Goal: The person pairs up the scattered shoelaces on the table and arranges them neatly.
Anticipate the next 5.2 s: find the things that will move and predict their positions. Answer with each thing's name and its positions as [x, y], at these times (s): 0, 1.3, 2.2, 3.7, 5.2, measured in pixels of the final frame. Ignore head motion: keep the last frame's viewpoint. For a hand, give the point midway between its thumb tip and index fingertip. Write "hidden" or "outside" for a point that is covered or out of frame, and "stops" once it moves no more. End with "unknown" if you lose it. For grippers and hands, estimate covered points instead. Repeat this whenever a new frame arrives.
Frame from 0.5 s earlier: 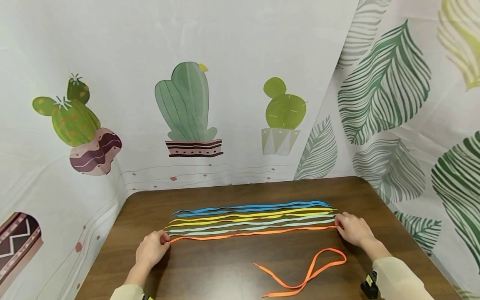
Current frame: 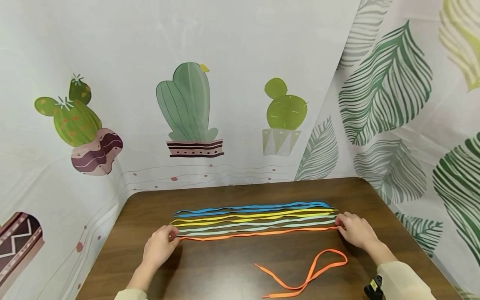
orange shoelace: [331, 251] [331, 251] [331, 250] [287, 262] [257, 243]
left hand: [179, 238] [249, 252] [263, 264] [233, 259] [168, 251]
right hand: [340, 228] [310, 253] [279, 296] [301, 258] [346, 233]

